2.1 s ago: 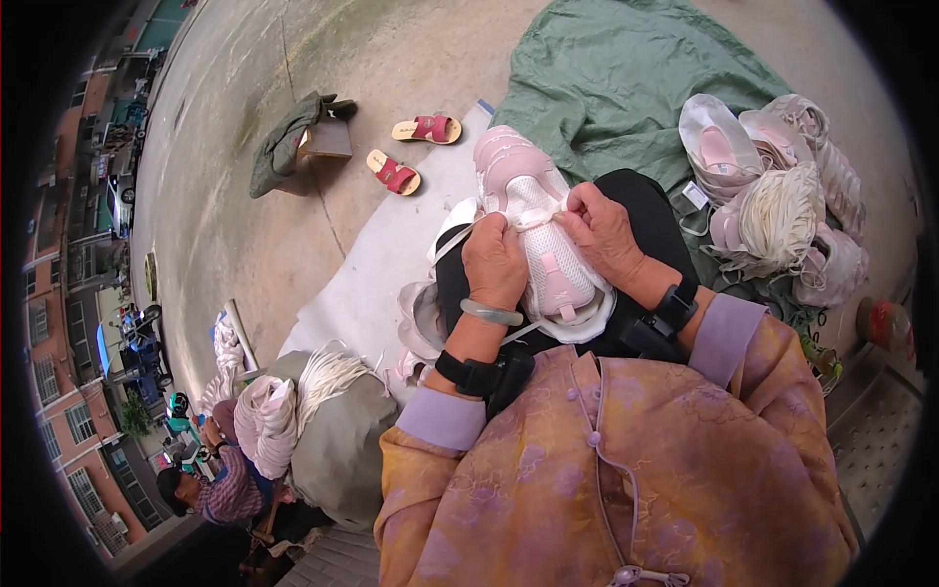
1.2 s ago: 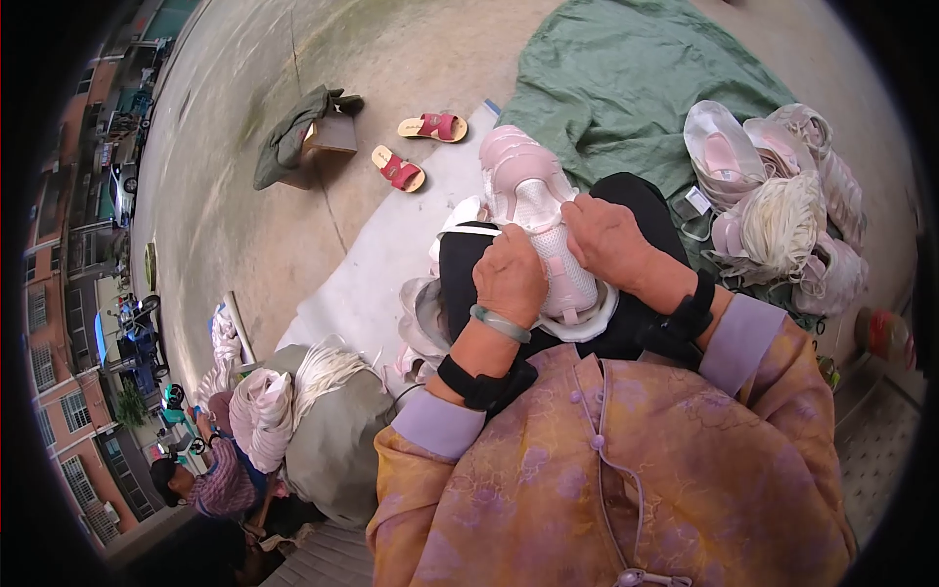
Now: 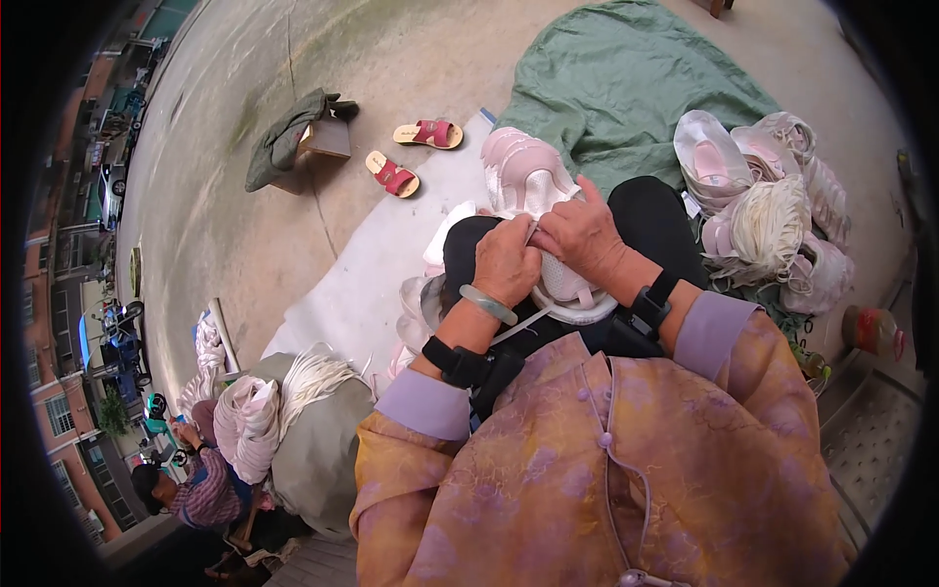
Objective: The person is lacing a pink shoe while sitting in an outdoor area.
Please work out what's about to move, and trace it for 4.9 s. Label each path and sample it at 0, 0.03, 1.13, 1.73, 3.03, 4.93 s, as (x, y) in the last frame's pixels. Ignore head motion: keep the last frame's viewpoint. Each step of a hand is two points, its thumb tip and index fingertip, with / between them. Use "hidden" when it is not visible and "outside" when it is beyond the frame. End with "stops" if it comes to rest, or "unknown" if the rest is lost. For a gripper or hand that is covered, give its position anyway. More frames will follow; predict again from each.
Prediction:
white shoelace: (531, 230) (532, 230) (586, 239) (560, 234) (595, 270) (538, 221)
left hand: (530, 248)/(529, 232) (531, 246)/(531, 230) (507, 217)/(491, 199) (490, 193)/(480, 174) (524, 247)/(516, 238) (510, 229)/(509, 225)
right hand: (537, 237)/(551, 231) (537, 235)/(551, 229) (713, 286)/(722, 280) (616, 258)/(606, 238) (740, 355)/(744, 348) (565, 237)/(569, 192)

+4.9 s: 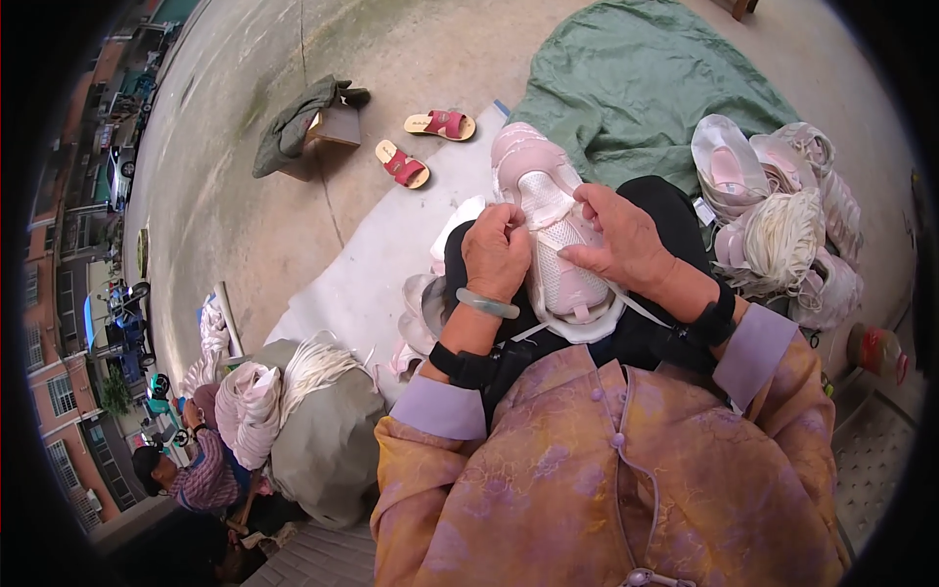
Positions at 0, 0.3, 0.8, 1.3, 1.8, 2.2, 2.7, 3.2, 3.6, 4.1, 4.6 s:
pink and white shoe upper: (553, 230) (554, 233) (559, 234) (558, 235) (561, 232) (566, 235) (573, 230) (564, 234) stops
white shoelace: (546, 225) (565, 254) (573, 262) (571, 266) (575, 271) (586, 279) (606, 282) (516, 252) (517, 264) (566, 215) (558, 267)
left hand: (517, 232)/(516, 227) (515, 228)/(516, 224) (529, 236)/(524, 226) (531, 243)/(522, 227) (557, 226)/(514, 184) (563, 228)/(518, 180) (573, 227)/(572, 221) (390, 373)/(389, 382) (393, 361)/(389, 371) (545, 255)/(533, 256) (511, 380)/(502, 382)
right hand: (573, 244)/(580, 197) (618, 310)/(623, 279) (646, 332)/(652, 319) (668, 341)/(675, 325) (583, 252)/(575, 200) (591, 232)/(587, 218) (590, 221)/(586, 215) (583, 252)/(586, 191) (582, 209)/(587, 189) (601, 183)/(596, 178) (587, 219)/(584, 212)

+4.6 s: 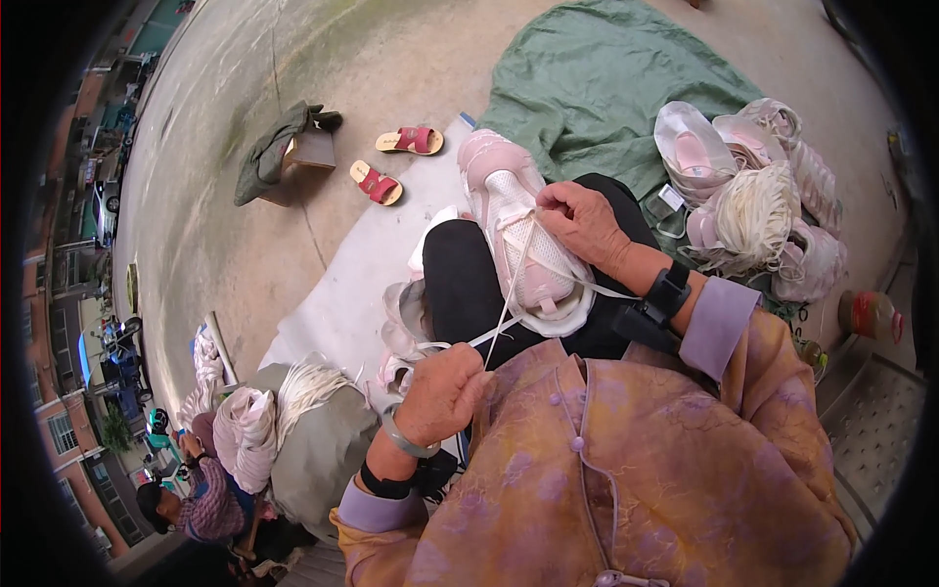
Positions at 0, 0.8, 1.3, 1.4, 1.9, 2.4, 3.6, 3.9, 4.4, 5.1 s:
white shoelace: (521, 261) (502, 270) (488, 225) (489, 223) (487, 264) (495, 253) (497, 243) (504, 238) (512, 236) (512, 231)
left hand: (484, 374)/(476, 376) (442, 348)/(445, 346) (378, 253)/(409, 213) (384, 259)/(416, 215) (380, 380)/(380, 370) (361, 382)/(360, 383) (336, 393)/(335, 392) (305, 412)/(304, 408) (263, 436)/(269, 441) (370, 379)/(381, 398)
right hand: (546, 213)/(544, 207) (570, 252)/(564, 222) (544, 221)/(538, 207) (537, 220)/(532, 211) (556, 218)/(544, 207) (584, 222)/(568, 212) (619, 298)/(610, 283) (717, 225)/(707, 215) (842, 173)/(842, 164) (749, 230)/(751, 249)

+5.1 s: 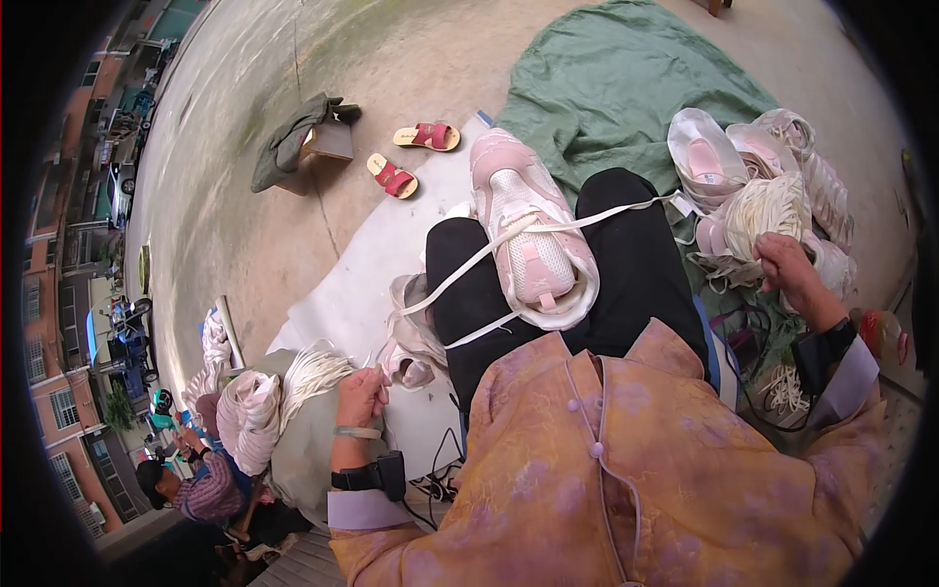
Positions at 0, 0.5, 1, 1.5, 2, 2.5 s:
left hand: (377, 366)/(386, 384) (500, 257)/(500, 260) (490, 292)/(489, 284) (502, 307)/(511, 299) (505, 257)/(511, 247) (541, 262)/(549, 251)
right hand: (759, 239)/(761, 259) (578, 234)/(578, 237) (572, 238)/(572, 230) (565, 237)/(575, 229) (550, 235)/(541, 243) (547, 257)/(539, 252)

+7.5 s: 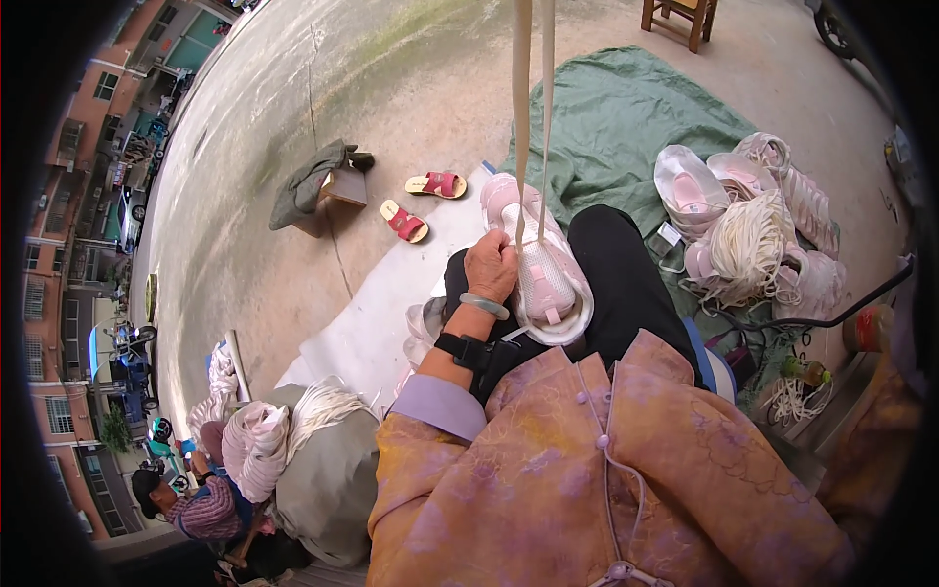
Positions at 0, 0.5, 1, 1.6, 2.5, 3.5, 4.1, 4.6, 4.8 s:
white shoelace: (524, 132) (533, 132) (641, 214) (594, 289) (565, 273) stops
left hand: (507, 247)/(505, 246) (509, 242)/(509, 234) (588, 326)/(577, 334) (590, 323)/(582, 335) (604, 301)/(594, 320) (601, 322)/(590, 328) (587, 304)/(582, 311) (598, 307)/(586, 318) (596, 309)/(584, 320)

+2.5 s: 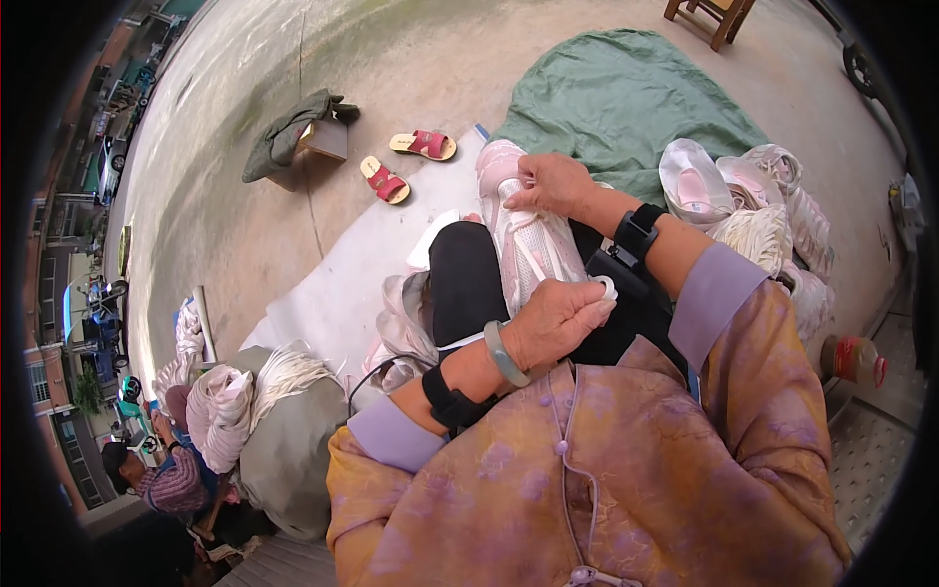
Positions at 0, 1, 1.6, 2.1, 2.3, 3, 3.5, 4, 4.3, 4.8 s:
white shoelace: (565, 264) (567, 267) (566, 265) (567, 269) (568, 271) (580, 278) (576, 275) (591, 277) (596, 286) (551, 276)
left hand: (611, 307)/(595, 324) (601, 325)/(587, 330) (588, 305)/(582, 311) (601, 310)/(585, 319) (598, 311)/(583, 320) (605, 331)/(586, 335) (593, 322)/(579, 326) (603, 320)/(589, 333) (611, 351)/(580, 355) (620, 330)/(600, 335)
right hand: (512, 206)/(529, 184) (541, 217)/(540, 216) (528, 212)/(558, 220) (536, 212)/(543, 220) (533, 218)/(541, 227) (547, 224)/(542, 219) (543, 215)/(541, 209) (547, 211)/(535, 204) (539, 204)/(545, 206) (513, 206)/(540, 207)

